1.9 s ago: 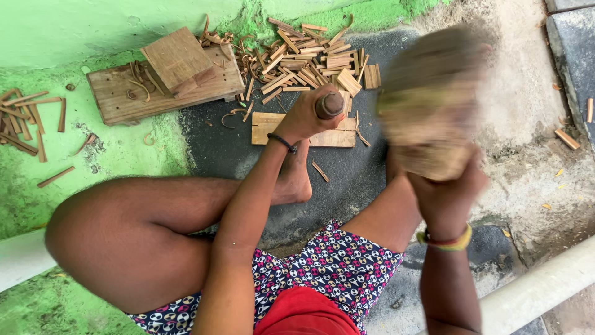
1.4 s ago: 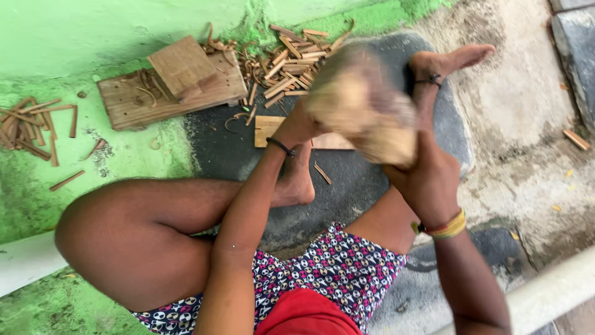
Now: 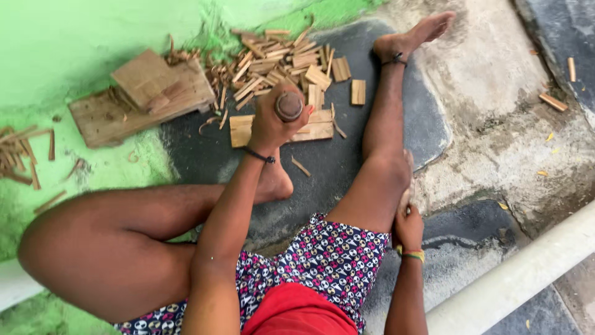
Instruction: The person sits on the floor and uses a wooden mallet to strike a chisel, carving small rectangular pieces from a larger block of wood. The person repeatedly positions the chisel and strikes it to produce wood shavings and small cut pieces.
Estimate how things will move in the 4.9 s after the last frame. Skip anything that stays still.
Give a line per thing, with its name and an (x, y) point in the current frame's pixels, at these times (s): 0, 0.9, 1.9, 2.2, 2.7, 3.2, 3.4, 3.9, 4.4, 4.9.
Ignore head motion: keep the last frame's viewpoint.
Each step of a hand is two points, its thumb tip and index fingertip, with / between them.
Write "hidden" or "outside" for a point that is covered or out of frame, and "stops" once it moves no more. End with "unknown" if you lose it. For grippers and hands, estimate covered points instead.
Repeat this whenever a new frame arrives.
wooden-handled chisel: (288, 106) (215, 95) (199, 85) (207, 83) (217, 85) (205, 85) (186, 89) (197, 91) (203, 88) (223, 83)
small rectangular wood block: (318, 77) (318, 77) (318, 77) (318, 77) (318, 77) (318, 77) (318, 76) (316, 73) (309, 75) (284, 110)
left hand: (310, 108)/(297, 97) (241, 82)/(225, 78) (228, 72)/(212, 71) (235, 73)/(219, 71) (238, 76)/(224, 72) (229, 74)/(215, 74) (211, 74)/(198, 74) (220, 77)/(204, 75) (225, 76)/(212, 73) (244, 75)/(226, 70)
right hand: (399, 205)/(405, 203) (311, 107)/(308, 91) (303, 114)/(305, 110) (296, 128)/(302, 112) (299, 129)/(300, 121) (282, 96)/(290, 93) (270, 36)/(281, 0) (324, 67)/(325, 63) (312, 78)/(318, 68) (286, 118)/(289, 102)

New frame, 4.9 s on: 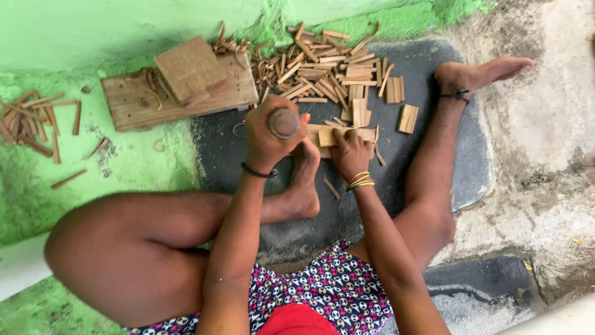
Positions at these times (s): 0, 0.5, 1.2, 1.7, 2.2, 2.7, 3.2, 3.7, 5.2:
wooden-handled chisel: (284, 124) (292, 136) (306, 141) (304, 142) (318, 145) (331, 141) (370, 137) (361, 140) (382, 127)
wooden mallet: hidden hidden hidden (468, 216) (468, 216) (468, 216) (457, 205) (458, 205) outside
small rectangular wood block: (329, 138) (331, 151) (332, 147) (325, 147) (326, 148) hidden hidden hidden hidden
left hand: (307, 119)/(290, 111) (315, 131)/(294, 120) (317, 138)/(302, 127) (322, 140)/(305, 129) (329, 145)/(317, 132) (353, 144)/(339, 129) (388, 145)/(376, 129) (381, 147)/(370, 134) (395, 145)/(390, 122)
right hand: (329, 147)/(336, 130) (331, 166)/(344, 146) (328, 158)/(338, 157) (322, 151)/(330, 143) (323, 152)/(329, 145) (394, 154)/(402, 146) (434, 258)/(432, 261) (428, 251)/(433, 249) (578, 223)/outside

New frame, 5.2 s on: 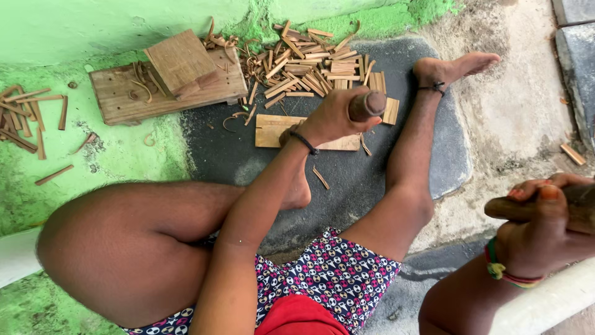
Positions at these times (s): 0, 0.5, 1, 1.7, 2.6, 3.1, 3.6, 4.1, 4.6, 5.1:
wooden-handled chisel: (366, 106) (358, 103) (349, 108) (339, 115) (356, 109) (344, 72) (356, 100) (354, 96) (348, 102) (344, 107)
wooden mallet: (567, 208) (472, 116) (400, 128) (594, 189) (551, 161) (574, 182) (434, 110) (432, 98) (410, 111) (478, 113)
left hand: (379, 123)/(374, 101) (373, 119)/(367, 100) (367, 139)/(361, 100) (351, 129)/(350, 118) (371, 121)/(364, 106) (363, 89)/(353, 78) (373, 114)/(367, 91) (369, 110)/(361, 92) (362, 118)/(356, 98) (354, 122)/(352, 102)
right hand: (544, 183)/(581, 175) (438, 165)/(467, 151) (422, 172)/(444, 153) (504, 184)/(531, 180) (470, 177)/(492, 177) (504, 170)/(531, 170) (431, 149)/(467, 118) (439, 136)/(467, 119) (419, 148)/(460, 95) (435, 153)/(495, 108)

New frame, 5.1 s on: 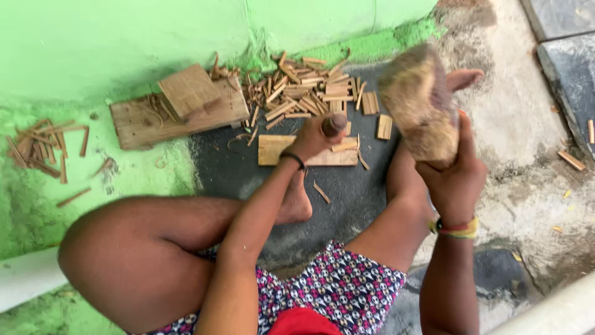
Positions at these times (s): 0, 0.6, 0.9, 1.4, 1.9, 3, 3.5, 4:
wooden-handled chisel: (334, 125) (343, 123) (345, 126) (352, 132) (331, 111) (326, 126) stops
wooden mallet: (423, 107) (489, 131) (480, 130) (477, 124) (513, 132) (437, 109) (448, 114) (451, 114)
left hand: (345, 137)/(341, 119) (359, 132)/(349, 115) (357, 137)/(351, 119) (358, 146)/(353, 128) (347, 123)/(338, 106) (340, 135)/(330, 126) (347, 133)/(337, 120) (345, 135)/(336, 123)
right hand: (418, 157)/(464, 111) (441, 172)/(470, 160) (434, 170)/(463, 159) (435, 167)/(463, 155) (481, 143)/(527, 135) (422, 157)/(476, 119) (424, 167)/(477, 131) (427, 166)/(478, 132)

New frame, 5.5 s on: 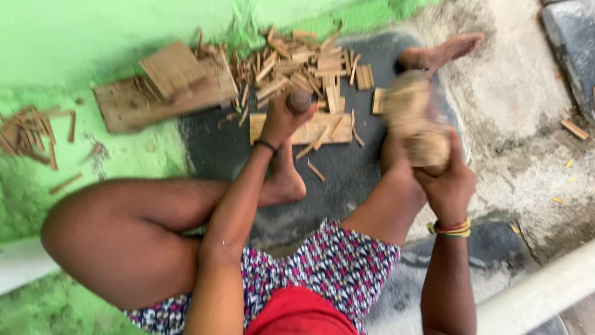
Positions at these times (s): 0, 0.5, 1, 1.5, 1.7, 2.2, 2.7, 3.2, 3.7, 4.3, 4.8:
wooden-handled chisel: (298, 100) (320, 105) (315, 115) (268, 104) (258, 102) (271, 112) (269, 111) (252, 110) (261, 115) (263, 113) (266, 115)
wooden mallet: (416, 123) (444, 207) (431, 209) (429, 230) stops
thin wood strip: hidden hidden hidden (320, 135) (321, 133) (324, 127) (326, 160) (298, 103) (265, 38) stops
thin wood strip: (322, 138) (322, 138) (322, 138) (322, 138) (322, 138) (322, 138) (322, 138) (322, 138) (334, 146) (332, 148) (324, 152)
left hand: (317, 107)/(305, 98) (340, 111)/(326, 101) (333, 112)/(318, 99) (289, 95)/(268, 87) (278, 91)/(258, 84) (286, 102)/(269, 96) (277, 106)/(265, 95) (270, 104)/(249, 95) (270, 108)/(257, 100) (270, 107)/(258, 97) (275, 110)/(263, 99)
right hand: (413, 168)/(449, 129) (427, 235)/(458, 223) (420, 223)/(443, 217) (331, 150)/(335, 120) (316, 159)/(310, 134) (328, 136)/(330, 135) (331, 168)/(327, 171) (340, 92)/(345, 87) (336, 144)/(336, 141) (341, 146)/(334, 146) (332, 150)/(327, 146)

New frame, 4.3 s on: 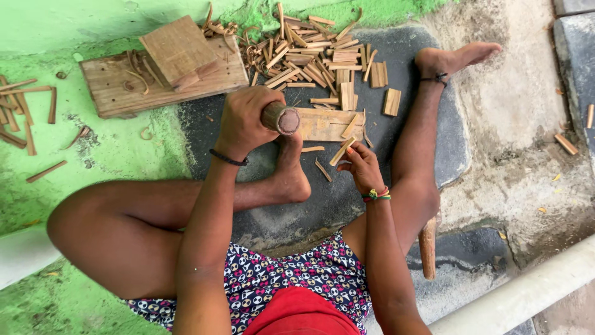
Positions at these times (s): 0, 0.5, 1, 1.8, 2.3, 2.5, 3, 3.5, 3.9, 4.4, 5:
wooden-handled chisel: (281, 118) (284, 121) (282, 119) (286, 119) (287, 117) (287, 118) (290, 119) (300, 120) (306, 120) (317, 125) (351, 90)
thin wood strip: (342, 151) (333, 155) (334, 154) (301, 160) (301, 162) (300, 163) (328, 133) (322, 131) (312, 123) hidden hidden
left hand: (288, 112)/(278, 101) (294, 115)/(283, 103) (294, 114)/(282, 103) (294, 117)/(284, 103) (297, 115)/(283, 100) (296, 116)/(283, 101) (297, 116)/(290, 103) (309, 119)/(302, 105) (314, 119)/(307, 103) (322, 125)/(316, 108) (377, 98)/(365, 88)
right hand: (349, 148)/(342, 146) (340, 152)/(335, 146) (333, 154)/(332, 141) (306, 154)/(311, 144) (303, 170)/(300, 158) (301, 168)/(302, 159) (327, 131)/(330, 126) (319, 134)/(320, 131) (307, 127)/(311, 118) (306, 128)/(307, 115) (363, 125)/(361, 122)

